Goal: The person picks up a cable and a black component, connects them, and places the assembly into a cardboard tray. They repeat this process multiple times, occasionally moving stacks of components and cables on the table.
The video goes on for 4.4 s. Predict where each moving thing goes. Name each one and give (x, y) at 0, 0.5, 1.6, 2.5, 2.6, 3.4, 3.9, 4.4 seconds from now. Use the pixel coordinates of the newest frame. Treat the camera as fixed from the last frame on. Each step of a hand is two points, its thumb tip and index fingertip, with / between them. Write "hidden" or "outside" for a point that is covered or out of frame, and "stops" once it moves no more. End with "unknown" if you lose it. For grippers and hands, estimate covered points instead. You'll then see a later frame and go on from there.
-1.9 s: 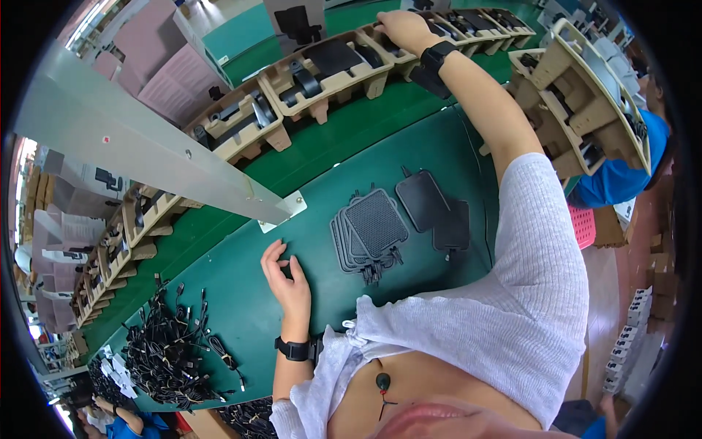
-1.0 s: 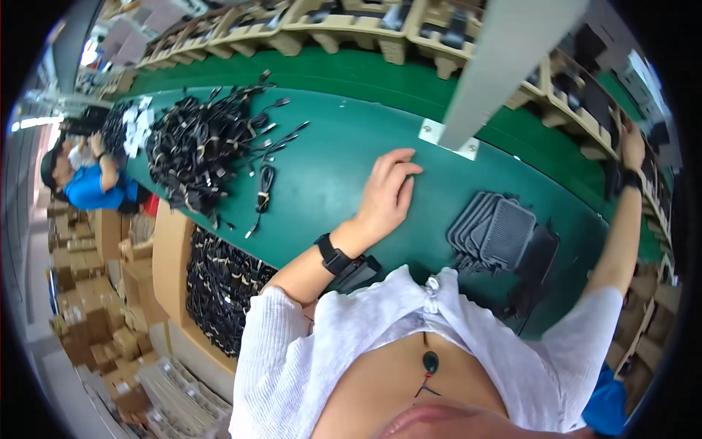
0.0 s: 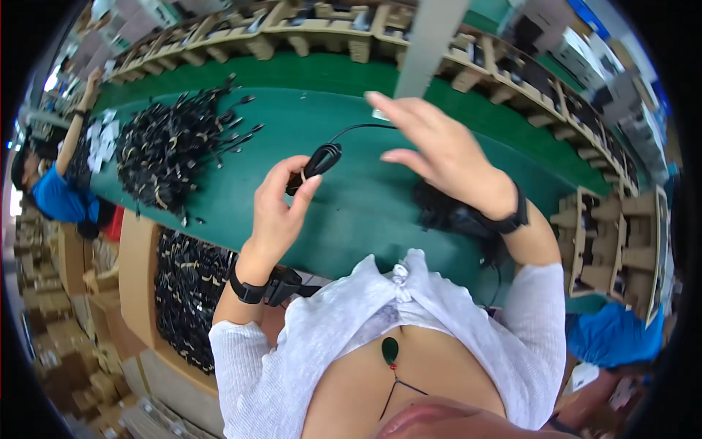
coiled black cable: (316, 166) (422, 180) hidden hidden hidden hidden hidden hidden
flat black plastic pad: (497, 207) (497, 207) (497, 207) (497, 207) (497, 207) (487, 199) (514, 206) (499, 31)
left hand: (313, 181)/(307, 167) (408, 187)/(406, 167) (369, 157)/(373, 137) (365, 156)/(371, 142) (367, 156)/(372, 144) (359, 144)/(365, 136) (358, 143)/(364, 135) (354, 147)/(361, 140)
right hand: (399, 144)/(386, 104) (433, 153)/(426, 126) (507, 54)/(515, 52) (514, 69)/(515, 67) (516, 70)/(517, 69) (503, 198)/(481, 178) (513, 196)/(507, 176) (517, 17)/(521, 15)

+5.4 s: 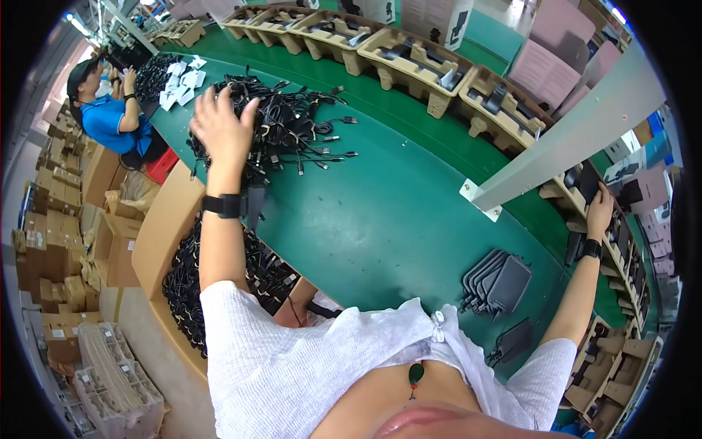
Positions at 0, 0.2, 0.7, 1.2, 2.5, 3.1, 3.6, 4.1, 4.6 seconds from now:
bunch of coiled black cables: (233, 140) (230, 140) (266, 185) (356, 211) stops
coiled black cable: hidden hidden hidden hidden (358, 159) (366, 155) (412, 149) (484, 211) (482, 276)
left hand: (259, 107)/(234, 93) (241, 126)/(224, 115) (279, 175)/(282, 162) (291, 125)/(278, 102) (335, 264)/(337, 235) (341, 245)/(343, 223) (332, 236)/(327, 214) (437, 204)/(437, 163) (483, 262)/(485, 274)
right hand: (600, 192)/(601, 183) (600, 190)/(600, 183) (599, 195)/(600, 184) (605, 224)/(609, 212) (396, 225)/(401, 201) (367, 162)/(379, 145) (418, 152)/(414, 118) (487, 221)/(477, 192) (478, 267)/(516, 229)

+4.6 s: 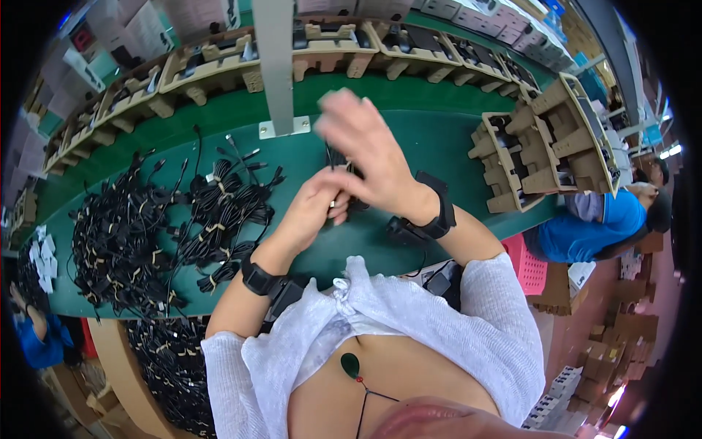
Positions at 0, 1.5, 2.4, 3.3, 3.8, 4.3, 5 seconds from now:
left hand: (337, 172)/(351, 178) (324, 186)/(324, 171) (317, 182)/(320, 176) (316, 173)/(320, 164) (315, 180)/(318, 172) (323, 177)/(326, 169) (347, 150)/(347, 148)
right hand: (331, 180)/(330, 124) (386, 29)/(393, 25) (402, 40)/(404, 34) (431, 180)/(424, 144) (402, 6)/(401, 2) (384, 41)/(386, 36) (232, 182)/(227, 165)

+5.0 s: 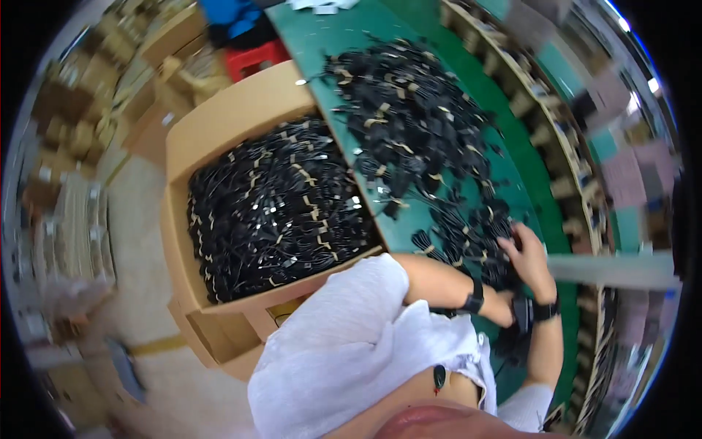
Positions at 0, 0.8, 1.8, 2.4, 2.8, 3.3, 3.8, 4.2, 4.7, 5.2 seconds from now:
coiled black cable: (507, 241) (558, 307) (535, 318) (522, 344) (612, 332) hidden hidden hidden hidden hidden
left hand: (521, 321)/(522, 320) (538, 314)/(543, 307) (553, 319)/(543, 330) (524, 332)/(525, 330) (516, 317)/(518, 316) (514, 315)/(515, 316) (510, 315)/(512, 315) (509, 313)/(512, 315) (508, 312)/(512, 314) (511, 308)/(515, 311)
right hand: (508, 245)/(520, 237) (559, 306)/(562, 302) (557, 314)/(572, 294) (525, 355)/(536, 343) (607, 340)/(614, 339) (610, 307)/(611, 307) (607, 302)/(607, 309) (603, 306)/(603, 312) (606, 309)/(603, 313) (517, 329)/(550, 323)

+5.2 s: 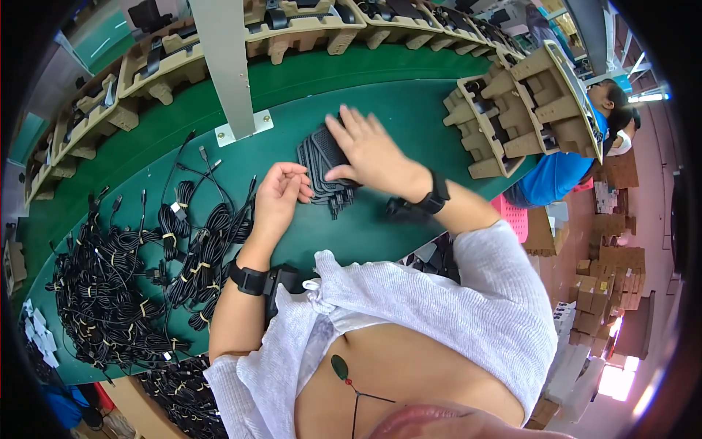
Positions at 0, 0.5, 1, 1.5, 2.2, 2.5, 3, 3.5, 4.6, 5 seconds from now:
flat black plastic pad: (335, 148) (368, 136) outside (318, 6) hidden hidden hidden hidden hidden hidden
flat black plastic pad: hidden (356, 149) (385, 137) stops
stack of black plastic pads: (321, 172) (341, 164) (350, 173) stops
coiled black cable: hidden hidden hidden hidden (232, 221) (275, 127) (307, 148) outside hidden hidden
left hand: (299, 177)/(304, 170) (298, 175)/(303, 169) (300, 184)/(304, 178) (307, 178)/(313, 173) (322, 173)/(319, 158) (309, 166)/(310, 151) (303, 170)/(304, 151) (303, 179)/(298, 157) (306, 182)/(308, 174) (302, 173)/(305, 168)
right hand: (331, 166)/(332, 112) (372, 133)/(357, 96) outside (319, 40)/(322, 28) (239, 240)/(230, 212) (262, 130)/(254, 139) (325, 146)/(310, 122) outside outside (341, 32)/(351, 16)

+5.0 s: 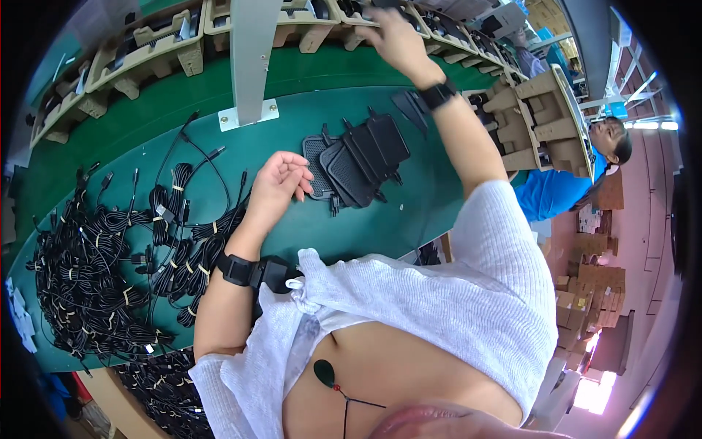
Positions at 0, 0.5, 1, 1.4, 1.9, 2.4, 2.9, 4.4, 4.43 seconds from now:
flat black plastic pad: (388, 139) (382, 137) (316, 144) (350, 9) (305, 2) hidden hidden hidden hidden
coiled black cable: (161, 215) (161, 215) (161, 215) (161, 215) (161, 215) (161, 215) (166, 212) outside outside
left hand: (302, 168)/(306, 163) (302, 164)/(298, 149) (291, 162)/(288, 160) (294, 161)/(294, 152) (298, 165)/(300, 161) (301, 160)/(300, 147) (302, 159)/(305, 140) (274, 165)/(273, 154) (273, 165)/(272, 153)
right hand: (359, 30)/(371, 15) (377, 141)/(394, 113) (316, 138)/(314, 111) outside outside (218, 177)/(204, 176) (178, 218)/(166, 203) (335, 2)/outside outside

